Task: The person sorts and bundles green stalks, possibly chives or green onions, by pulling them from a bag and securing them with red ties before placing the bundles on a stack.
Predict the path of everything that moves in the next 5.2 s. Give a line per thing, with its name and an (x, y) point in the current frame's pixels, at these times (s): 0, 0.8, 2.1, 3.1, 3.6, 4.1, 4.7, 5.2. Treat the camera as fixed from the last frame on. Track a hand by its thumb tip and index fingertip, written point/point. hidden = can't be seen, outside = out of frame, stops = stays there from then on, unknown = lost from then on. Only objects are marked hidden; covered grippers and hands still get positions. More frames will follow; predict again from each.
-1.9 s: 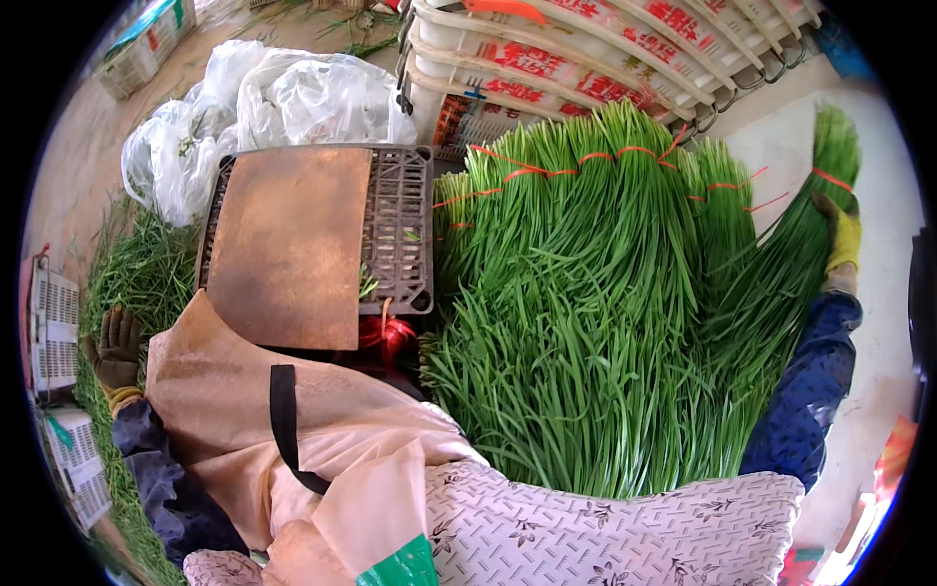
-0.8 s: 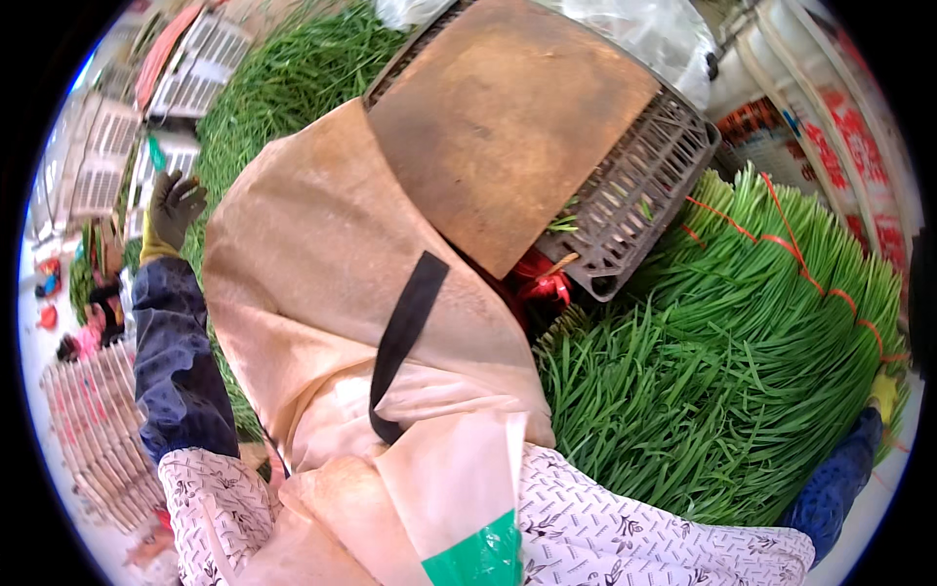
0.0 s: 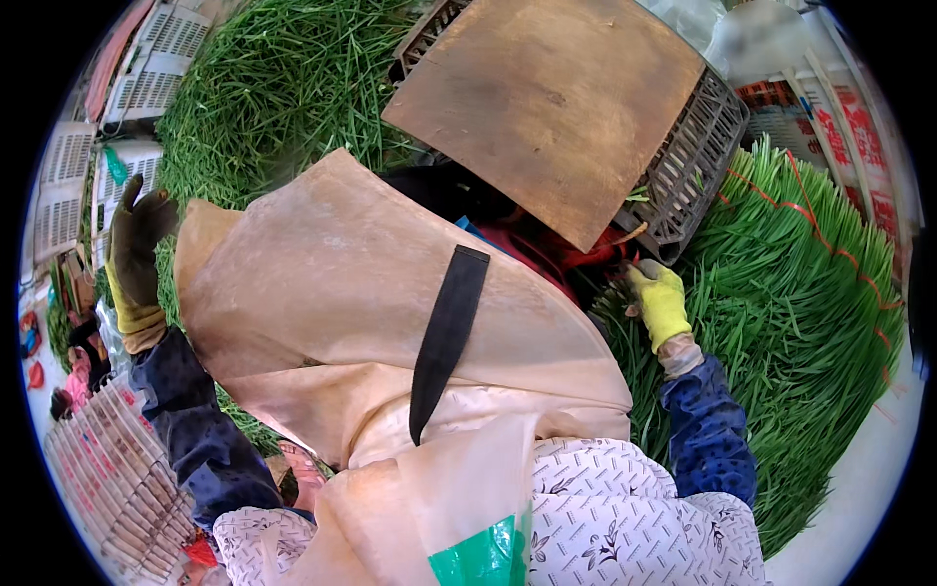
red plastic tie strip: hidden (757, 41) (567, 43) hidden hidden hidden hidden hidden
loose bunch of green chives: hidden hidden hidden (297, 326) (297, 326) (299, 332) (302, 350) (298, 367)
left hand: (120, 211)/(142, 180) (154, 207)/(172, 152) (527, 145)/(525, 142) (347, 371)/(323, 395) (353, 361)/(328, 370) (342, 362)/(328, 364) (341, 370)/(337, 364) (287, 396)/(295, 377)
right hand: (627, 265)/(628, 278) (718, 77)/(718, 49) (606, 110)/(567, 66) (235, 320)/(223, 323) (265, 319)/(258, 320) (295, 341)/(269, 356) (331, 342)/(293, 376) (311, 365)/(281, 388)

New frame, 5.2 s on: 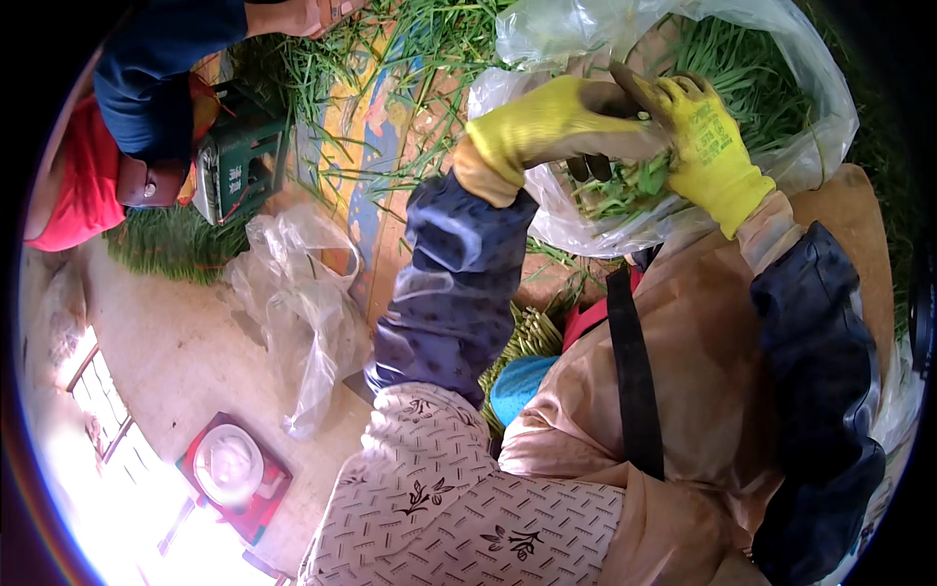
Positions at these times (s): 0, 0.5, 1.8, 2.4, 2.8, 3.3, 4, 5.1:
loose bunch of green chives: (666, 139) (722, 99) (886, 232) (910, 325) (808, 441) (776, 438) hidden hidden
left hand: (658, 152)/(654, 128) (665, 188)/(650, 141) (669, 171)/(624, 81) (654, 75)/(628, 46) (875, 426)/(850, 352) (818, 395)/(808, 359) unknown
right hand: (650, 148)/(619, 64) (719, 75)/(726, 27) unknown

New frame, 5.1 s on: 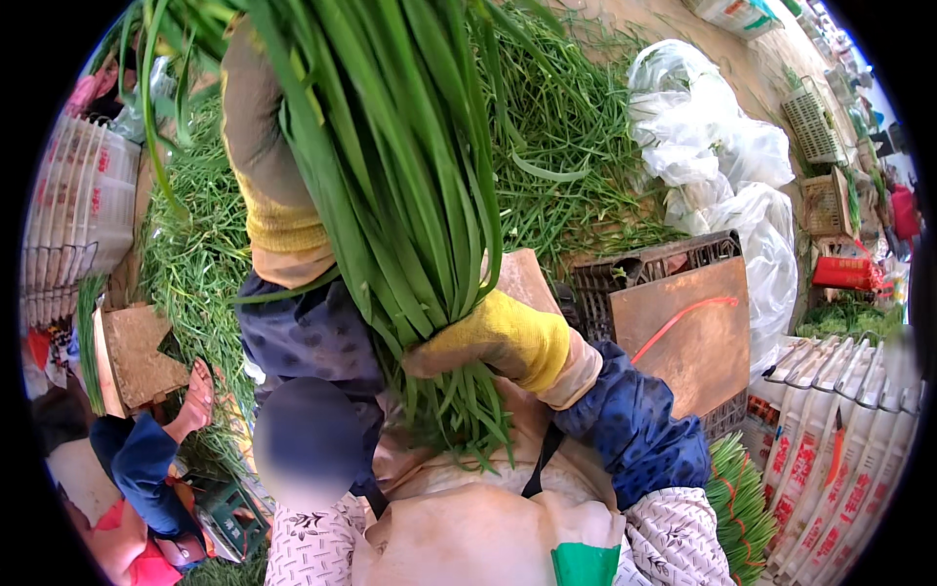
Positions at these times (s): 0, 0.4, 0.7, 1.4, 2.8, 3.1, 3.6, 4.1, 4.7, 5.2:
loose bunch of green chives: (403, 176) (636, 75) (575, 221) (547, 197) (448, 213) (411, 349) (433, 369) (433, 392) (408, 368) (420, 366)
left hand: (294, 43)/outside (420, 93)/(416, 68) (349, 222)/(336, 182) (521, 331)/(556, 292) (439, 355)/(452, 356) (377, 518)/(393, 488) (397, 512)/(407, 475) (398, 522)/(409, 498) (358, 491)/(340, 433) (367, 478)/(350, 430)
right hand: (416, 366)/(386, 318) (624, 156)/(619, 147) (633, 229)/(637, 220) (613, 213)/(614, 205) (605, 183)/(511, 175) (574, 174)/(523, 174) (565, 123)/(550, 122) (463, 318)/(463, 229) (503, 205)/(494, 181) (583, 139)/(584, 125)

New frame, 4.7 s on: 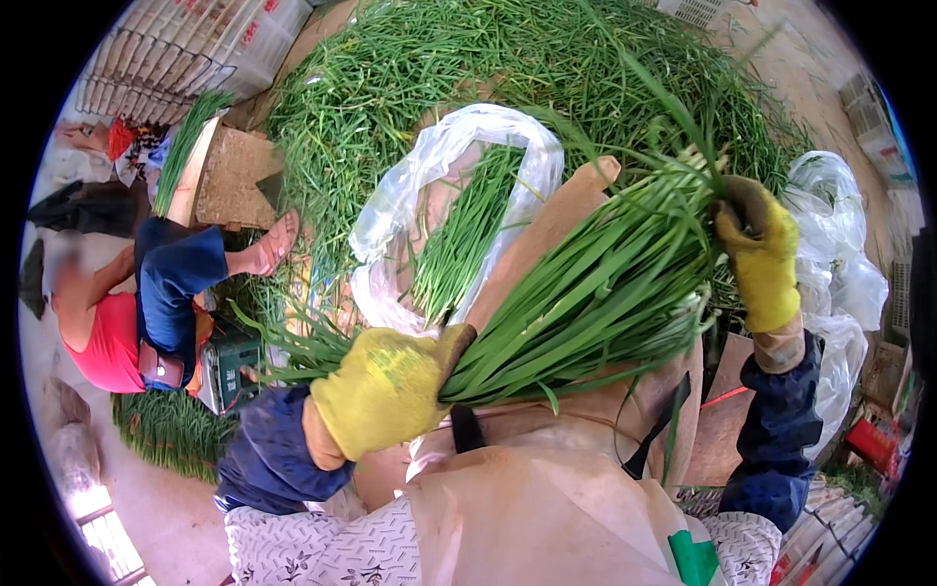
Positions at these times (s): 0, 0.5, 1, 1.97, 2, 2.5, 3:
loose bunch of green chives: (578, 300) (578, 307) (587, 331) (580, 328) (583, 326) (576, 329) (592, 294)
left hand: (447, 401)/(468, 332) (452, 394)/(467, 337) (452, 390)/(473, 339) (456, 420)/(477, 333) (455, 420)/(476, 336) (446, 415)/(480, 342) (454, 418)/(455, 351)
right hand: (718, 209)/(719, 187) (766, 198)/(770, 187) (655, 211)/(664, 187) (778, 155)/(745, 144) (783, 150)/(752, 137) (692, 225)/(713, 205) (736, 136)/(738, 108)

